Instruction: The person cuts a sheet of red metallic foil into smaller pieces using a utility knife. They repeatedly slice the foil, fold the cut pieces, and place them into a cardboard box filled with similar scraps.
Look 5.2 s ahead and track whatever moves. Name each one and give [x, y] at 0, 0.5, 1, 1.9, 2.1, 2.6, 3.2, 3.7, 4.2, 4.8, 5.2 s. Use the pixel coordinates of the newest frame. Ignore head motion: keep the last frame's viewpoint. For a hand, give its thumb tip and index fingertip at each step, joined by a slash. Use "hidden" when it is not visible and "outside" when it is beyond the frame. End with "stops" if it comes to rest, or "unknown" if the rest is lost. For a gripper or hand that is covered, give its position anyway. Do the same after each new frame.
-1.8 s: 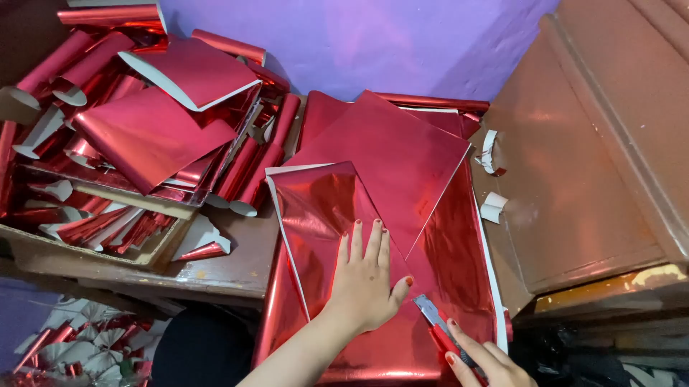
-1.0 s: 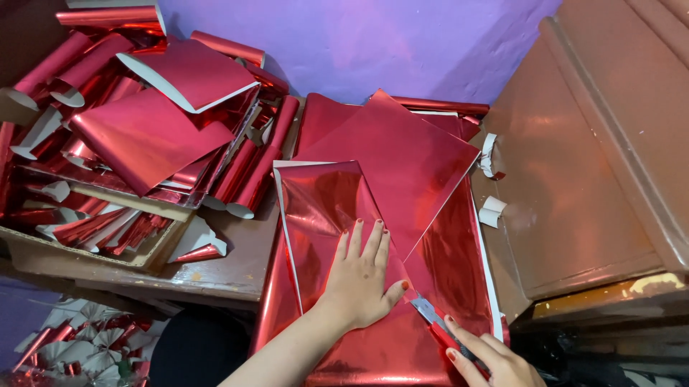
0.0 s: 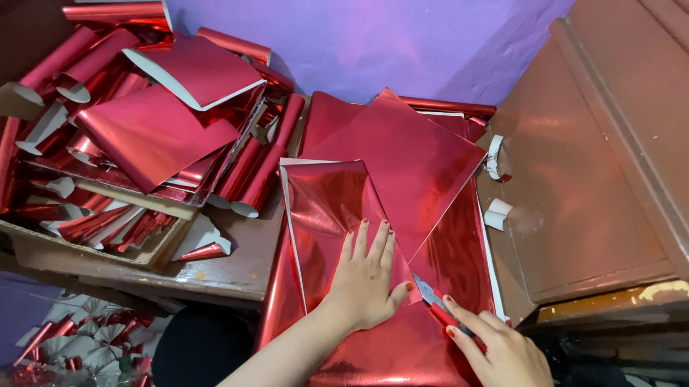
red utility knife: [439, 307] [432, 302] [427, 320] [420, 296] [421, 293] [419, 286] [417, 273] [416, 274] [417, 274] [415, 272] [414, 266]
flat square red foil sheet: [403, 168] [413, 181] [419, 190] [421, 180] stops
left hand: [413, 282]/[392, 233] [413, 294]/[397, 241] [400, 280]/[396, 244] [402, 279]/[392, 236] [402, 278]/[391, 234] [403, 278]/[385, 231] [399, 286]/[386, 232] [372, 269]/[377, 241] [379, 236]/[379, 198] [388, 232]/[391, 201] [389, 232]/[390, 202]
right hand: [452, 331]/[448, 294] [442, 325]/[440, 294] [427, 337]/[431, 307] [420, 313]/[427, 289] [420, 307]/[427, 285] [419, 306]/[424, 277] [418, 289]/[420, 266] [416, 288]/[420, 266] [417, 290]/[418, 261] [414, 290]/[422, 267] [412, 281]/[417, 258]

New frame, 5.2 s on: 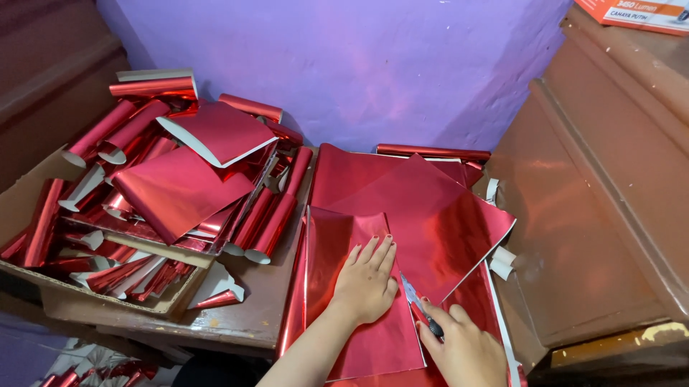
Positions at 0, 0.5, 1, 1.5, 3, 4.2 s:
red utility knife: [421, 310] [421, 305] [415, 287] [410, 274] [410, 233] [443, 259]
left hand: [395, 276]/[394, 246] [396, 275]/[390, 242] [395, 275]/[390, 243] [396, 276]/[389, 242] [391, 277]/[385, 249] [320, 282]/[315, 261]
right hand: [420, 326]/[424, 301] [421, 321]/[423, 297] [414, 299]/[419, 278] [409, 283]/[415, 267] [409, 246]/[418, 229] [405, 319]/[415, 305]

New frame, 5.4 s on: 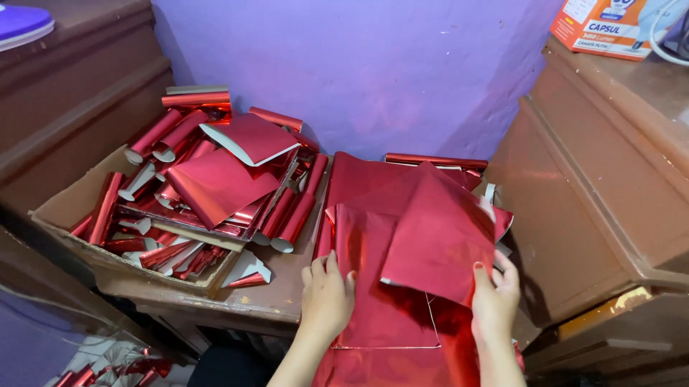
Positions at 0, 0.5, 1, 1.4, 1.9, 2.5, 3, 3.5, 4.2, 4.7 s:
red utility knife: hidden [462, 269] [451, 324] [490, 329] [483, 323] [443, 329] [433, 353] [428, 358] [436, 349] [438, 350]
folded red foil sheet: [371, 285] [364, 281] [343, 242] [377, 263] [373, 278] [379, 256] [359, 252] [361, 252] [362, 253] [352, 262]
cut red foil sheet: [439, 236] [443, 221] [448, 216] stops
left hand: [352, 274]/[331, 253] [326, 274]/[323, 258] [319, 260]/[318, 241] [336, 287]/[346, 284] [367, 328]/[399, 297] [388, 316]/[401, 297] [391, 298]/[390, 273] [387, 296]/[386, 273] [387, 317]/[384, 299] [407, 293]/[395, 263]
right hand: [479, 265]/[494, 252] [451, 274]/[465, 254] [462, 330]/[451, 296] [505, 354]/[505, 300] [489, 355]/[491, 301] [461, 370]/[450, 321] [449, 382]/[444, 355] outside/[439, 356] [444, 371]/[443, 343] [444, 374]/[442, 349]

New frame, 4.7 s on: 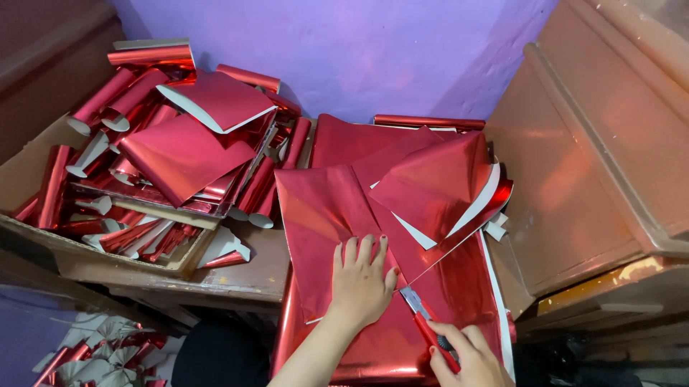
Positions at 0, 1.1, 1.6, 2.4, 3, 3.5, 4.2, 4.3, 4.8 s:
red utility knife: [427, 326] [430, 320] [431, 311] [418, 268] [411, 262] [413, 269] [410, 263] [408, 259] [402, 242]
left hand: [396, 267]/[383, 236] [393, 266]/[382, 234] [395, 266]/[382, 235] [394, 266]/[383, 235] [388, 272]/[383, 244] [381, 238]/[380, 212] stops
right hand: [433, 349]/[432, 322] [435, 340]/[439, 307] [438, 330]/[439, 299] [428, 281]/[422, 261] [417, 271]/[414, 251] [417, 283]/[416, 262] [414, 279]/[417, 260] [412, 276]/[415, 256] [404, 254]/[406, 233]

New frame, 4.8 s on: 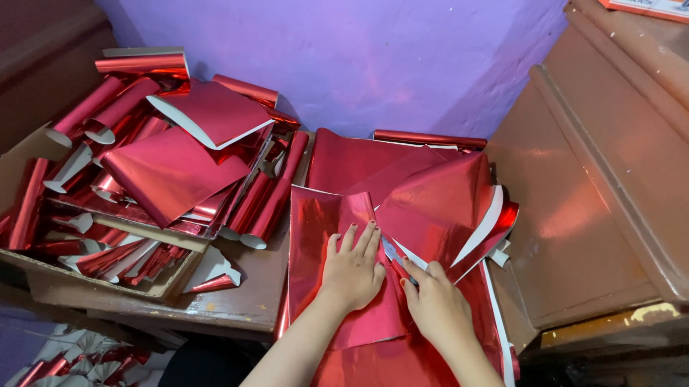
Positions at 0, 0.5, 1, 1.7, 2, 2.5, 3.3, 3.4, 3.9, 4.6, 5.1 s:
red utility knife: [403, 268] [414, 294] [420, 292] [422, 286] [416, 282] [410, 259] [401, 243] [401, 243] [396, 241] [451, 287] [465, 337]
folded red foil sheet: [341, 267] [338, 288] [338, 283] [348, 292] [347, 292] [346, 291] [349, 292] [349, 292] [346, 292] [351, 304] [353, 300]
left hand: [382, 262]/[378, 230] [388, 279]/[382, 244] [380, 278]/[384, 241] [388, 263]/[383, 226] [387, 265]/[382, 225] [386, 266]/[381, 226] [385, 265]/[380, 225] [385, 265]/[379, 225] [389, 266]/[381, 226] [373, 255]/[368, 263] [344, 386]/[339, 289]
right hand: [404, 281]/[407, 258] [415, 315]/[415, 288] [416, 308]/[416, 283] [415, 305]/[416, 281] [414, 306]/[416, 282] [404, 282]/[408, 260] [395, 260]/[400, 240] [395, 261]/[400, 241] [395, 266]/[404, 243] [427, 289]/[435, 271] [396, 353]/[411, 301]

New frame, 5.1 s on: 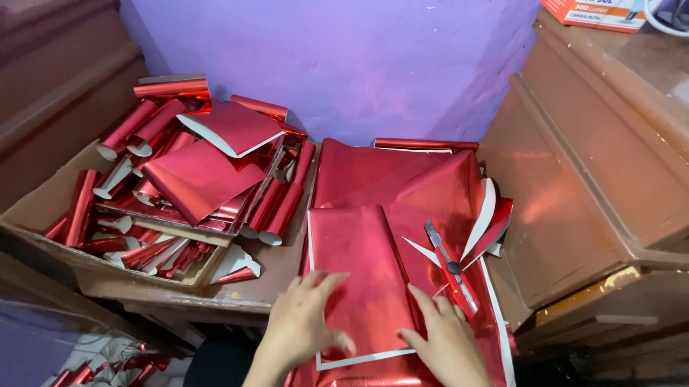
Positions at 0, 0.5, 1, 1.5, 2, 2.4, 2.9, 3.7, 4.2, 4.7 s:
folded red foil sheet: [361, 285] [387, 245] [394, 277] [389, 295] [404, 316] [383, 320] [383, 313] [383, 303] [382, 299] [385, 294]
left hand: [355, 357]/[348, 275] [347, 302]/[342, 275] [361, 278]/[322, 250] [379, 305]/[382, 280] [358, 314]/[374, 302] [356, 343]/[369, 335] [335, 339]/[355, 334] [341, 313]/[341, 290] [346, 309]/[336, 262] [345, 276]/[331, 301]
right hand: [401, 331]/[413, 286] [427, 281]/[435, 260] [425, 304]/[436, 263] [429, 325]/[442, 328] [427, 324]/[450, 270] [420, 360]/[396, 350] [433, 351]/[399, 340] [426, 319]/[433, 320] [421, 309]/[428, 312] [430, 293]/[427, 288]

